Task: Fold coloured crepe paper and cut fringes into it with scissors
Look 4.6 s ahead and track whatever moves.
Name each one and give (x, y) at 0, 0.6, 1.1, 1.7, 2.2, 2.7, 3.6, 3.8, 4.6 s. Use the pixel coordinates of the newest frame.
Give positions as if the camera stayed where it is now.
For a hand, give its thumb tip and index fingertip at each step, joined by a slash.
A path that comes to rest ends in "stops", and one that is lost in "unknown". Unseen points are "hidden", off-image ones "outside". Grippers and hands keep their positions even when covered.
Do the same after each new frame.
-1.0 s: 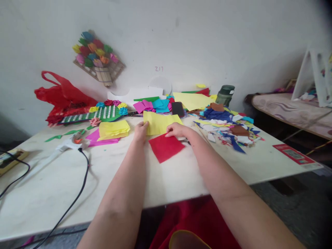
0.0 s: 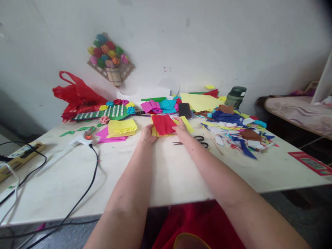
left hand: (155, 124)/(159, 121) (155, 124)/(159, 120) (149, 121)/(156, 120) (153, 120)/(159, 119) (157, 123)/(157, 121) (156, 125)/(156, 122) (158, 126)/(157, 124) (159, 126)/(158, 124) unknown
right hand: (171, 127)/(169, 120) (168, 129)/(166, 123) (167, 128)/(165, 124) (167, 128)/(165, 124) (167, 128)/(165, 124) (169, 125)/(170, 122) (171, 130)/(168, 127) stops

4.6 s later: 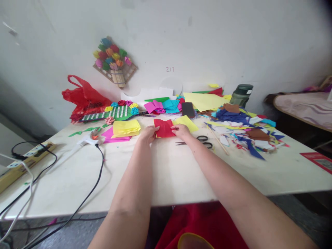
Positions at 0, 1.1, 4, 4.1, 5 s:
right hand: (173, 131)/(171, 129) (176, 127)/(172, 123) (161, 136)/(163, 129) (160, 136)/(163, 129) (160, 141)/(163, 129)

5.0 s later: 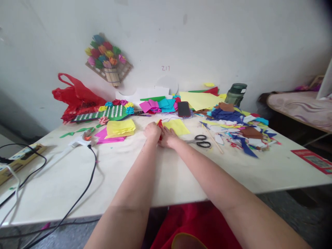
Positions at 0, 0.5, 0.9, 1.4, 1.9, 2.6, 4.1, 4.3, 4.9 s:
folded yellow crepe paper strip: (174, 126) (174, 126) (174, 125) (179, 125) (175, 125) (176, 125) (168, 126) (164, 124) (161, 123)
red crepe paper square: (160, 127) (160, 126) (160, 125) (163, 131) (160, 124) (161, 125) (158, 125) (154, 123) (151, 123)
black-handled scissors: (195, 141) (195, 141) (195, 141) (195, 141) (195, 141) (195, 141) (195, 141) (192, 141) (181, 141)
right hand: (155, 141)/(159, 129) (158, 142)/(159, 128) (158, 141)/(159, 128) (165, 128)/(163, 123) (161, 134)/(160, 127) (162, 134)/(161, 127) (182, 138)/(186, 137) (184, 143)/(184, 139) (182, 143)/(180, 138)

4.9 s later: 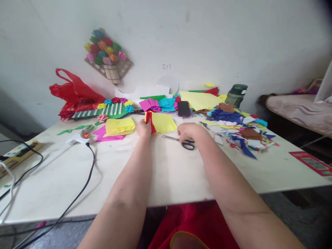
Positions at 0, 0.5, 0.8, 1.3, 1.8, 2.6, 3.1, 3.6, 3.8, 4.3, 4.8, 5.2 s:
folded yellow crepe paper strip: (161, 122) (158, 121) (157, 122) (157, 120) (157, 118) stops
black-handled scissors: (181, 141) (182, 141) (177, 139) (177, 135) (174, 130) (168, 130) (163, 131) stops
right hand: (182, 143)/(180, 137) (184, 142)/(181, 137) (185, 142)/(175, 136) (186, 138)/(177, 136) (174, 135)/(173, 134) (166, 130)/(168, 136) (160, 129)/(162, 135) (160, 126)/(162, 134) stops

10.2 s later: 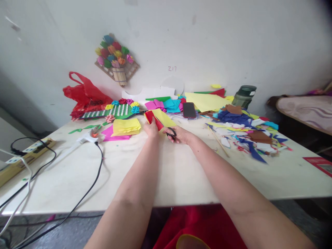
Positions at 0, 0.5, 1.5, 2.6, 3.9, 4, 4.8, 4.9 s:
right hand: (164, 129)/(163, 134) (163, 130)/(163, 134) (164, 128)/(163, 133) (164, 128)/(163, 133) (161, 131)/(165, 127) (161, 131)/(164, 128) (165, 126)/(166, 132) (165, 126)/(166, 132)

